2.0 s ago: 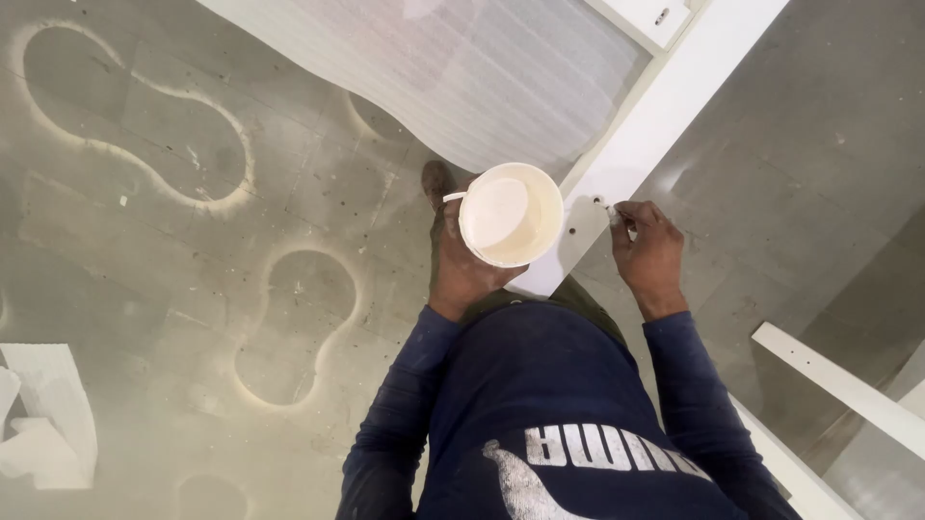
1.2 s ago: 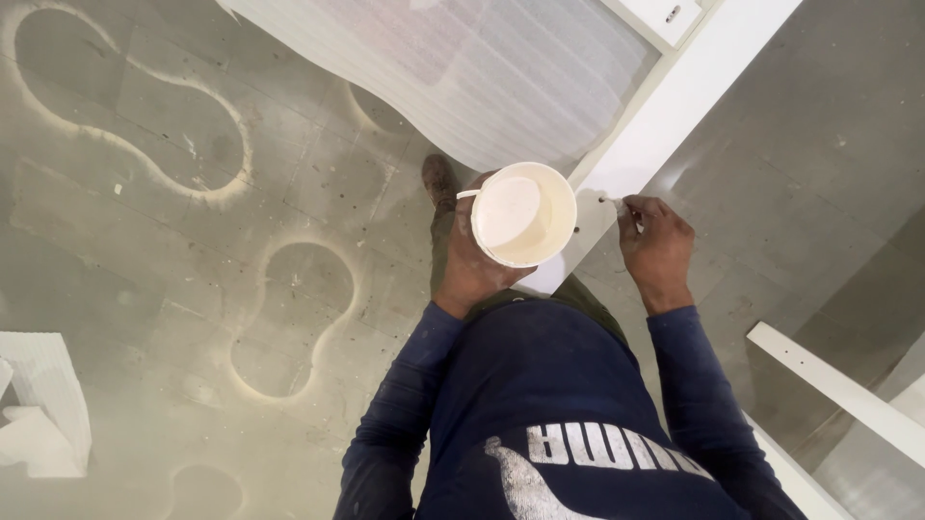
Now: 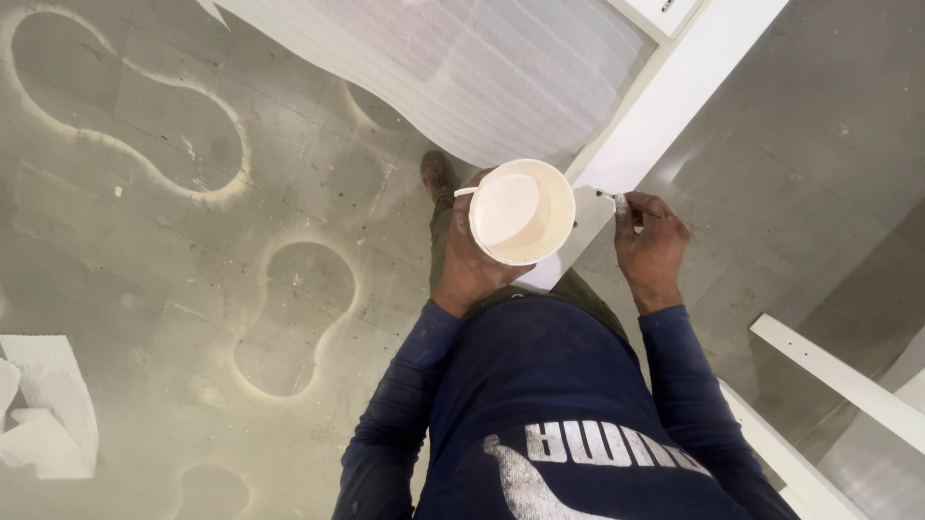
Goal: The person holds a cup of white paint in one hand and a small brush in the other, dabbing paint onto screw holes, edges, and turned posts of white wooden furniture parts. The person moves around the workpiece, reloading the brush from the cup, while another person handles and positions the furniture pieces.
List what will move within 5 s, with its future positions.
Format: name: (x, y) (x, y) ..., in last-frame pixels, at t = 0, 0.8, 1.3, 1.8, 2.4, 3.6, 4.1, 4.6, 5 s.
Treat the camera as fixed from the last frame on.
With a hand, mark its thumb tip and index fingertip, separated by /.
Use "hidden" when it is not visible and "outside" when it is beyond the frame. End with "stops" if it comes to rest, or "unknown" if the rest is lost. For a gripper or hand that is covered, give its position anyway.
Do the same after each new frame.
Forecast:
white plastic paint cup: (522, 212) (521, 213) (522, 214) (518, 215) (520, 219) (510, 231) stops
small red-handled paintbrush: (630, 205) (634, 206) (629, 206) (633, 206) (601, 234) stops
left hand: (542, 255)/(490, 179) (541, 254)/(491, 179) (542, 258)/(488, 183) (537, 260)/(487, 188) (539, 264)/(489, 192) (530, 269)/(476, 198) (530, 275)/(475, 200) (530, 274)/(473, 207) (529, 273)/(475, 212)
right hand: (617, 201)/(628, 201) (621, 204)/(629, 206) (614, 203)/(623, 204) (618, 203)/(628, 203) (591, 231)/(602, 229) (592, 232)/(600, 231) (590, 231)/(596, 229) (588, 231)/(598, 231) (594, 233)/(603, 234)

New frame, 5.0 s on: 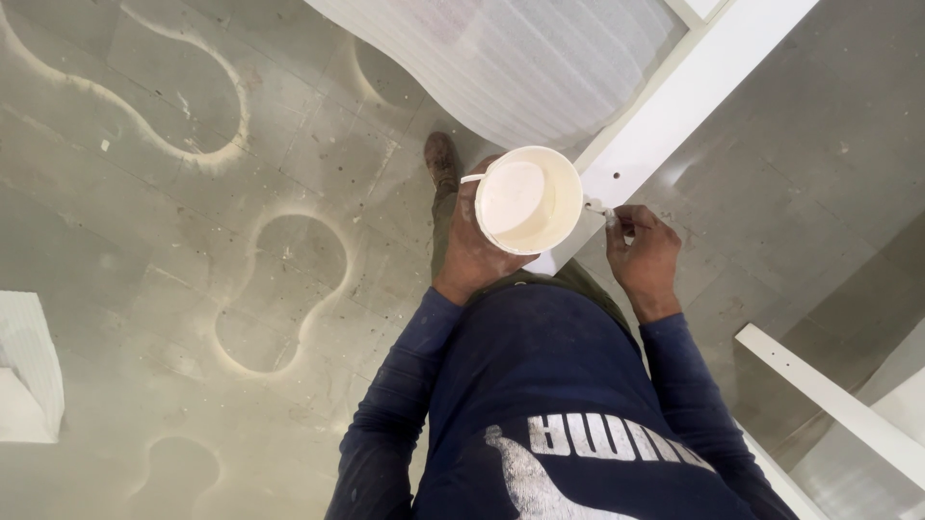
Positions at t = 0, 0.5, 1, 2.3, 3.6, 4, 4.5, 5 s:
small red-handled paintbrush: (614, 215) (619, 215) (621, 218) (618, 219) (625, 218) (617, 219) (630, 218) (648, 247)
right hand: (608, 215)/(617, 217) (608, 213)/(617, 213) (611, 215)/(621, 216) (607, 217)/(616, 216) (614, 214)/(624, 215) (605, 215)/(615, 217) (618, 214)/(626, 214) (634, 245)/(638, 233)

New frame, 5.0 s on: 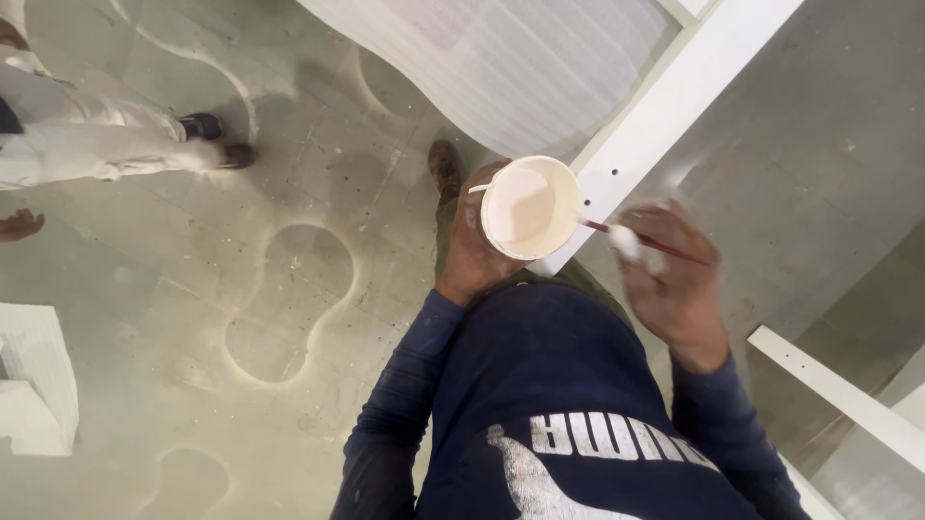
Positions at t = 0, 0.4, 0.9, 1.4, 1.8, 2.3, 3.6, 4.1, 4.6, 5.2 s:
small red-handled paintbrush: (639, 238) (602, 220) (569, 210) (631, 209) (644, 218) stops
right hand: (625, 236)/(628, 225) (591, 211)/(579, 207) (572, 206)/(566, 202) (653, 198)/(631, 206) (682, 210)/(661, 214) (654, 228)/(654, 228) (629, 216)/(639, 219) stops

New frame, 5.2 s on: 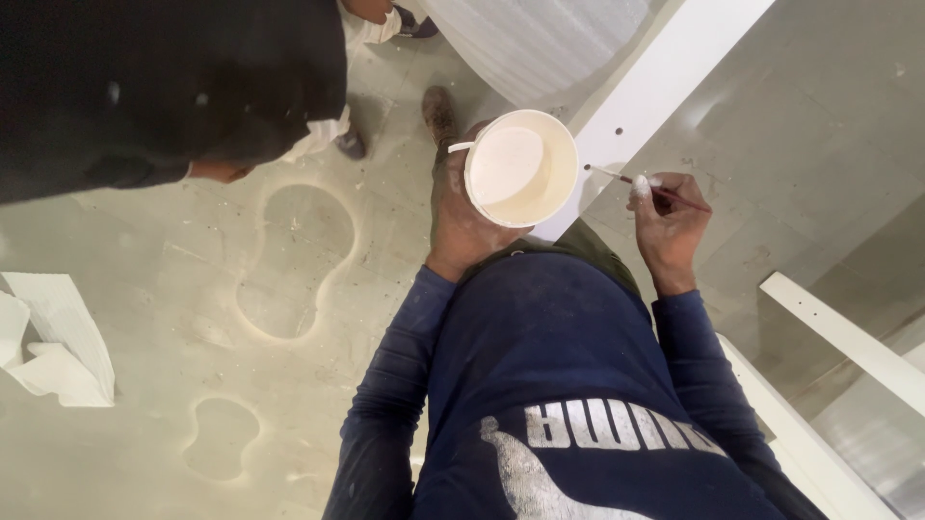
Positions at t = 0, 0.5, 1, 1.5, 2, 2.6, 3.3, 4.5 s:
white plastic paint cup: (522, 169) (519, 168) (519, 165) (518, 165) (518, 167) (521, 169) (510, 173) outside
small red-handled paintbrush: (650, 188) (645, 183) (643, 187) (647, 188) (640, 190) (636, 190) (680, 161) outside
left hand: (540, 215)/(480, 146) (540, 208)/(491, 125) (538, 208)/(480, 134) (540, 210)/(484, 138) (539, 212)/(482, 136) (540, 213)/(487, 129) (527, 222)/(472, 153) (21, 55)/outside
right hand: (637, 182)/(650, 184) (633, 176)/(645, 179) (628, 181)/(639, 184) (632, 181)/(646, 184) (625, 182)/(638, 186) (621, 184)/(637, 191) (671, 155)/(687, 155) outside

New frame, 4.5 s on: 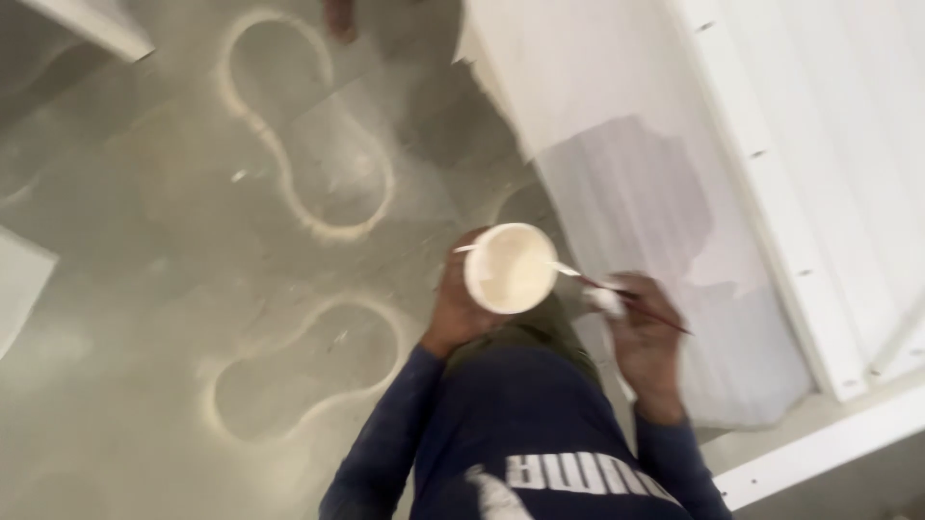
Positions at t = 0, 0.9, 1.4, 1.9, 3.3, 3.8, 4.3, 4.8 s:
white plastic paint cup: (510, 267) (377, 0) outside outside outside outside outside outside
small red-handled paintbrush: (619, 298) outside outside outside outside outside outside outside
left hand: (518, 302)/(485, 237) (405, 37)/outside outside outside outside outside outside outside
right hand: (601, 297)/(607, 284) outside outside outside outside outside outside outside

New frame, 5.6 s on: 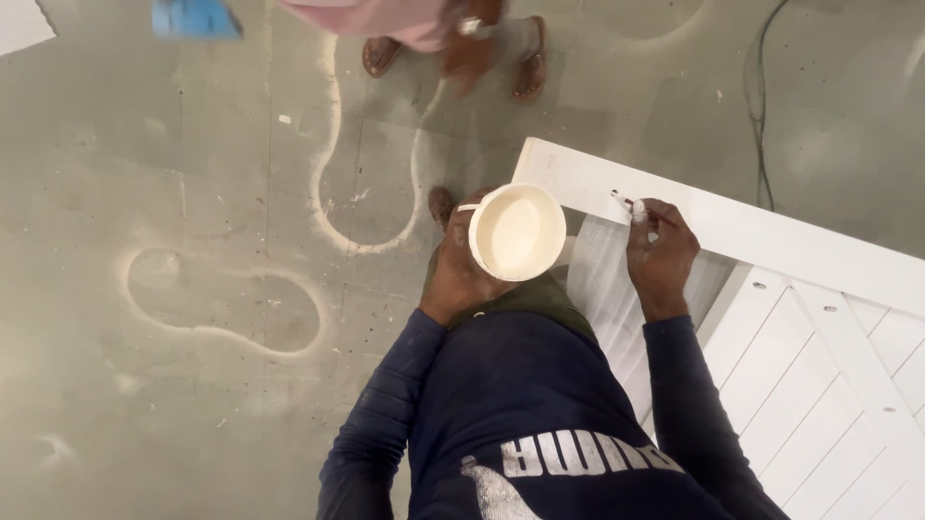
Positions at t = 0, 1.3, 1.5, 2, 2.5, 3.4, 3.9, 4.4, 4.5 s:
white plastic paint cup: (517, 231) (514, 225) (511, 222) (510, 219) (511, 217) (519, 212) (511, 209) stops
small red-handled paintbrush: (645, 209) (644, 187) (645, 190) (652, 196) (649, 197) (627, 177) (621, 187) (639, 189) (652, 183)
left hand: (531, 269)/(488, 199) (527, 263)/(485, 198) (526, 261)/(480, 196) (525, 260)/(479, 191) (527, 256)/(481, 192) (535, 251)/(489, 184) (529, 248)/(478, 183) (528, 251)/(477, 188) (527, 252)/(477, 191)
right hand: (638, 208)/(644, 205) (634, 184)/(642, 190) (635, 186)/(642, 191) (644, 193)/(652, 195) (645, 194)/(650, 197) (619, 175)/(638, 182) (617, 187)/(626, 185) (627, 191)/(635, 190) (635, 183)/(646, 184)

